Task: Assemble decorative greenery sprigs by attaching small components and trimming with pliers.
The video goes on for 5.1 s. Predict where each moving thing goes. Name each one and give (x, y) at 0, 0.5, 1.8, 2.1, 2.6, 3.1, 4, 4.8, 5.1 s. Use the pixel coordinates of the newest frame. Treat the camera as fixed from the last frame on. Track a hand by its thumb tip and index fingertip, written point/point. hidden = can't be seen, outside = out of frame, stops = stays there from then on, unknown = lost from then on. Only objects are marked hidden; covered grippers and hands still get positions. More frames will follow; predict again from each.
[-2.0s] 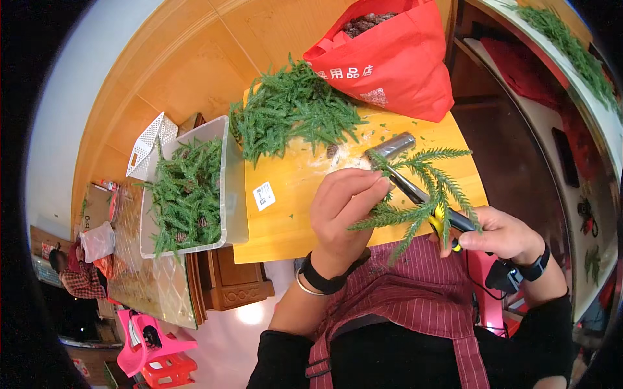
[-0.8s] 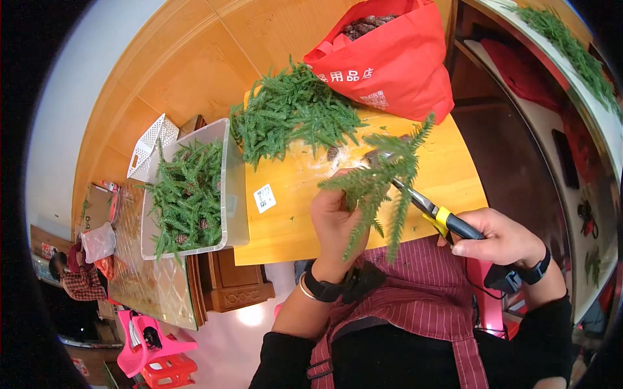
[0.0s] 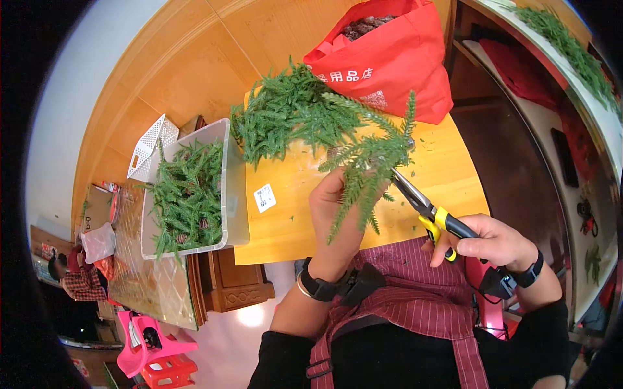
green artificial fir sprig: (375, 160) (383, 161) (387, 167) (390, 168) (371, 164) (371, 164) (401, 197) (439, 228) (443, 221)
yellow and black needle-nose pliers: (436, 218) (433, 215) (427, 218) (426, 212) (422, 221) (427, 225) (419, 224) (438, 155) (438, 155)
left hand: (381, 183)/(373, 172) (374, 187)/(368, 169) (369, 188)/(364, 176) (369, 193)/(367, 178) (363, 190)/(362, 179) (373, 191)/(365, 173) (368, 199)/(367, 186) (404, 230)/(408, 218) (406, 229)/(410, 216)
right hand: (457, 248)/(437, 255) (447, 246)/(438, 252) (443, 246)/(433, 256) (438, 242)/(438, 243) (443, 243)/(426, 253) (445, 255)/(426, 258) (440, 260)/(427, 257) (423, 212)/(428, 194) (414, 208)/(426, 201)

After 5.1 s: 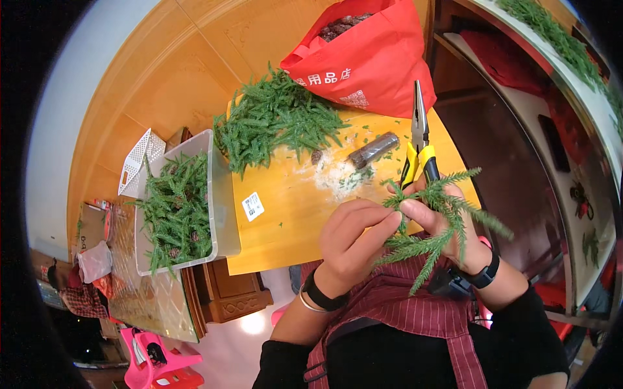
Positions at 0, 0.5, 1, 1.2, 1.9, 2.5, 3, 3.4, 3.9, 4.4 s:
green artificial fir sprig: (430, 218) (426, 215) (413, 205) (413, 204) (404, 200) (402, 190) (400, 209) (372, 198) (347, 187) (332, 186)
yellow and black needle-nose pliers: (421, 152) (419, 152) (429, 190) (429, 232) (423, 228) (421, 219) (420, 214) (434, 185) (429, 161) (429, 160)
left hand: (393, 229)/(395, 216) (391, 224)/(395, 215) (381, 218)/(382, 208) (381, 217)/(379, 206) (370, 220)/(372, 200) (357, 204)/(360, 186) (358, 209)/(365, 190) (361, 210)/(355, 192) (348, 204)/(337, 193) (334, 199)/(321, 190)
right hand: (399, 207)/(412, 198) (402, 207)/(403, 196) (432, 238)/(426, 226) (435, 268)/(429, 254) (427, 262)/(429, 253) (423, 246)/(428, 237) (422, 238)/(417, 219) (442, 216)/(444, 198) (445, 187)/(446, 172) (447, 185)/(451, 174)

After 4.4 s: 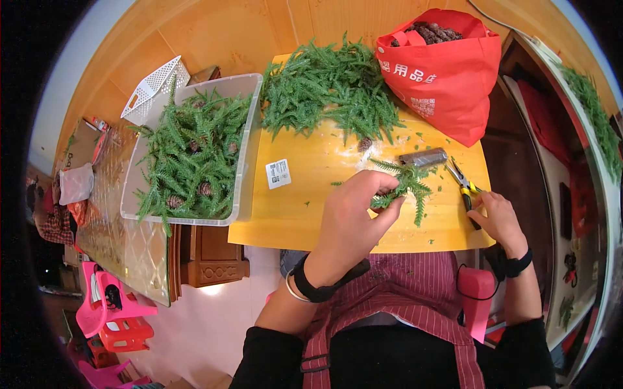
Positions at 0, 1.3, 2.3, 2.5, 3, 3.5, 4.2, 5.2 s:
green artificial fir sprig: (403, 185) (412, 213) (414, 223) (414, 222) (408, 240) (377, 210) (335, 181) (335, 181)
small brown pine cone: (364, 145) (364, 145) (364, 145) (364, 145) (364, 145) (364, 145) (365, 144) (418, 169)
left hand: (398, 199)/(392, 186) (413, 217)/(413, 198) (416, 220)/(415, 198) (417, 220)/(415, 196) (403, 235)/(401, 225) (356, 204)/(357, 199) (368, 150)/(362, 137) (422, 188)/(411, 151)
right hand: (475, 216)/(482, 207) (434, 218)/(438, 210) (431, 220)/(434, 213) (432, 220)/(435, 214) (420, 233)/(425, 222) (404, 159)/(405, 154) (393, 156)/(393, 153) (452, 172)/(457, 170)

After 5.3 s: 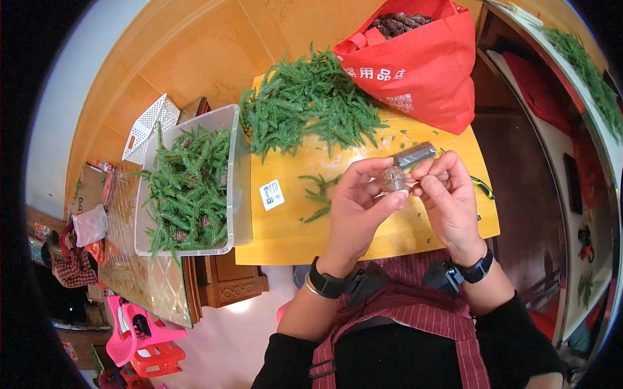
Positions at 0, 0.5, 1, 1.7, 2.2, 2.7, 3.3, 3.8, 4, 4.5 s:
small brown pine cone: (393, 180) (400, 188) (401, 194) (400, 198) (399, 200) (398, 203) (401, 212) (403, 217) (405, 220) (403, 224)
thin brown wire: (413, 184) (416, 188) (415, 190) (415, 191) (414, 193) (410, 195) (396, 197) (407, 195) (411, 196) (412, 197)
left hand: (401, 198)/(385, 159) (408, 207)/(394, 173) (403, 204)/(394, 176) (379, 187)/(400, 178) (371, 190)/(390, 185) (373, 183)/(394, 186) (397, 210)/(408, 196) (405, 224)/(418, 211) (406, 224)/(418, 212) (398, 208)/(404, 201)
right hand: (426, 178)/(434, 175) (424, 185)/(433, 181) (423, 191)/(433, 185) (423, 194)/(435, 188) (419, 202)/(433, 196) (417, 198)/(419, 193) (405, 220)/(402, 185) (407, 232)/(401, 201) (409, 230)/(408, 209) (415, 223)/(409, 208)

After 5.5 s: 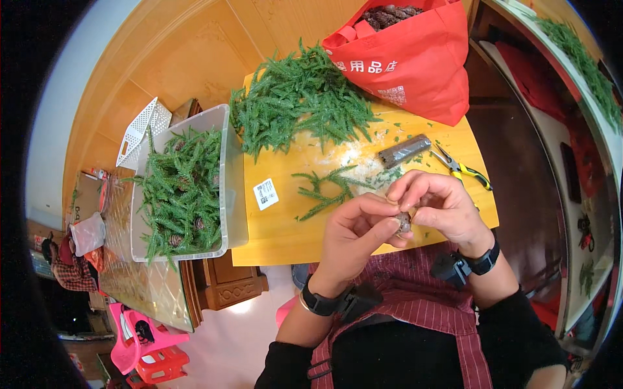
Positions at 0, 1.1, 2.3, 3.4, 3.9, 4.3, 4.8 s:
yellow and black needle-nose pliers: (458, 170) (458, 170) (473, 180) (449, 208) (448, 209) (448, 209) (469, 196)
small brown pine cone: (401, 223) (407, 209) (391, 202) (389, 195) (385, 193) (383, 192) (382, 189)
thin brown wire: (401, 206) (412, 200) (388, 180) (396, 181) (391, 170) stops
left hand: (393, 224)/(395, 207) (402, 218)/(398, 209) (377, 191)/(397, 187) (378, 194)/(382, 185) (382, 197)/(382, 180) (390, 196)/(385, 179) (387, 192)/(376, 173)
right hand: (415, 220)/(410, 212) (418, 211)/(423, 206) (482, 196)/(484, 192) (449, 225)/(465, 221) (449, 228)/(462, 222) (450, 230)/(458, 222) (477, 220)/(471, 217)

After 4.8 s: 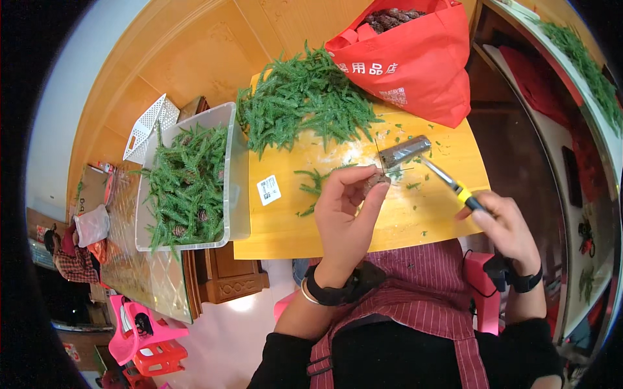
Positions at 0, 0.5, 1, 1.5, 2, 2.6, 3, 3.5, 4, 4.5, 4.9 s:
green artificial fir sprig: (313, 187) (313, 187) (322, 189) (354, 169) (359, 181) (336, 191) (349, 196) (356, 212) (362, 211) (359, 191) (363, 194)
yellow and black needle-nose pliers: (463, 194) (457, 179) hidden hidden hidden (429, 161) stops
small brown pine cone: (377, 185) (416, 207) (420, 180) (429, 166) (405, 191) (398, 207) (399, 208) (399, 223) (405, 213) (404, 212) (399, 206)
thin brown wire: (383, 167) (407, 165) (428, 163) (448, 146) (423, 161) hidden hidden hidden (412, 203) (395, 204) (398, 192)
left hand: (382, 188)/(372, 169) (417, 214)/(412, 199) (367, 194)/(352, 172) (340, 179)/(344, 173) (321, 184)/(344, 170) (350, 181)/(350, 155) (372, 213)/(360, 168) (369, 218)/(370, 190) (366, 206)/(365, 190) (343, 186)/(344, 171) (349, 187)/(349, 174)
right hand: (472, 219)/(466, 216) (462, 205)/(465, 194) (430, 174)/(414, 166) (435, 151)/(419, 158) (411, 181)/(398, 186) (403, 209)/(393, 201) (396, 215)/(393, 202) (397, 234)/(392, 220) (403, 227)/(400, 211) (405, 220)/(393, 206) (396, 215)/(390, 201)

